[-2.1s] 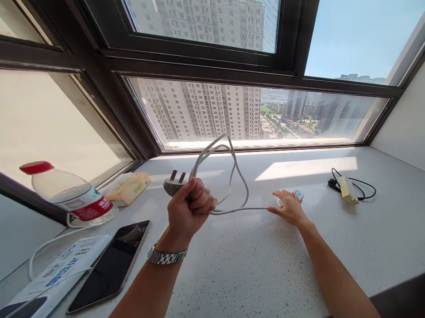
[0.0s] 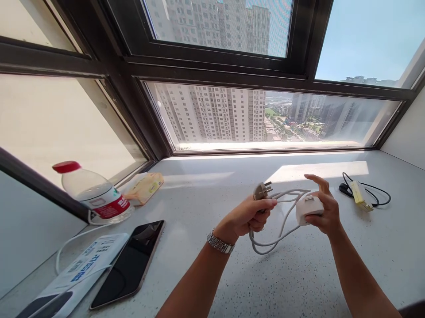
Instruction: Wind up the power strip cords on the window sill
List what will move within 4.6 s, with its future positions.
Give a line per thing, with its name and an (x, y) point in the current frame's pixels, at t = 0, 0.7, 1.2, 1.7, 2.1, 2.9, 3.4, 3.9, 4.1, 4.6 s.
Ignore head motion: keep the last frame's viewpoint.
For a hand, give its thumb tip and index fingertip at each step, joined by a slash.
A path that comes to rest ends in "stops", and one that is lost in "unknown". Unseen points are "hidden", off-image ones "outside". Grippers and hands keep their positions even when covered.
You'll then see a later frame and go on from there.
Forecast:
white power strip with grey cord: (309, 208) (304, 215) (298, 214) (299, 202) (308, 197) (311, 188) (280, 219) (295, 221) (301, 222) (324, 209)
left hand: (277, 202)/(258, 211) (274, 195)/(273, 203) (270, 187)/(277, 187) (272, 188)/(275, 196) (269, 189)/(271, 197) (278, 189)/(272, 201) (262, 178)/(290, 209) (267, 181)/(291, 200) (275, 192)/(292, 196) (282, 214)/(282, 212)
right hand: (302, 217)/(302, 204) (288, 198)/(283, 195) (283, 199)/(280, 200) (280, 199)/(279, 194) (292, 186)/(292, 184) (307, 180)/(295, 170) (271, 241)/(270, 215) (282, 230)/(279, 214) (287, 227)/(281, 217) (320, 199)/(312, 194)

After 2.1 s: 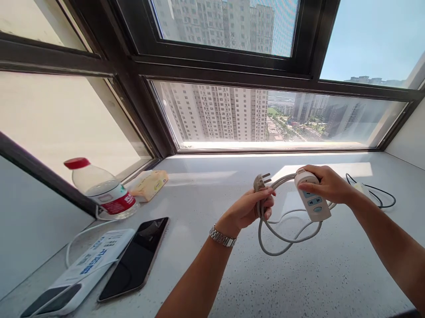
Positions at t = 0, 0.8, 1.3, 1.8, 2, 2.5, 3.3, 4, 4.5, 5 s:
white power strip with grey cord: (313, 197) (319, 188) (281, 218) (301, 221) (310, 221) hidden (320, 211) (332, 176) stops
left hand: (273, 189)/(274, 197) (282, 188)/(276, 201) (266, 177)/(294, 209) (271, 180)/(295, 200) (280, 192)/(296, 196) (287, 214)/(286, 211) (281, 194)/(281, 200) (259, 194)/(256, 197) (259, 196)/(257, 199) (259, 196)/(258, 201)
right hand: (297, 186)/(296, 184) (311, 180)/(300, 170) (275, 240)/(274, 214) (285, 230)/(282, 213) (291, 227)/(285, 217) (325, 200)/(317, 194) (322, 198)/(315, 196) (337, 173)/(341, 175) (334, 178)/(346, 178) (313, 183)/(318, 185)

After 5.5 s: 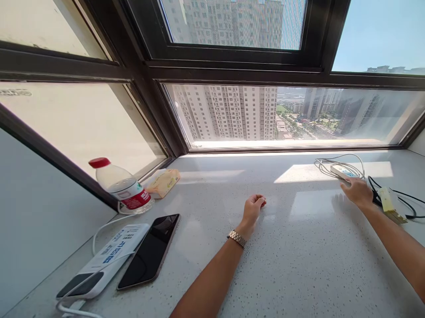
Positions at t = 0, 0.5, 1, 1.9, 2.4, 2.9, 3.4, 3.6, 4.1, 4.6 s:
yellow power strip with black cord: (391, 205) (397, 216) (403, 226) (286, 243) (297, 240) (314, 227) (328, 222) (338, 225) (343, 222) (330, 222)
left hand: (267, 197)/(265, 201) (267, 197)/(265, 201) (267, 197)/(266, 202) (267, 230)/(264, 228) (267, 226)/(259, 213) (274, 240)/(268, 226) (225, 187)/(218, 185) (197, 166)/(191, 171) (229, 165)/(225, 169) (260, 174)/(262, 179)

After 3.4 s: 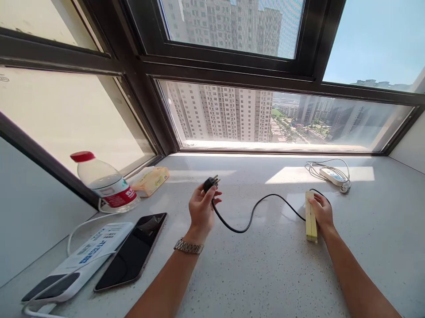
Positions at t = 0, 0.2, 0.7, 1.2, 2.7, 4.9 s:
yellow power strip with black cord: (311, 216) (318, 218) (323, 216) (315, 217) (319, 220) hidden
left hand: (216, 185)/(210, 184) (189, 164)/(183, 168) (222, 164)/(218, 168) (251, 174)/(253, 179) (264, 196)/(257, 199) unknown
right hand: (310, 197)/(311, 195) (315, 199)/(318, 198) (319, 200)/(320, 195) (304, 207)/(308, 198) (338, 184)/(344, 186) unknown

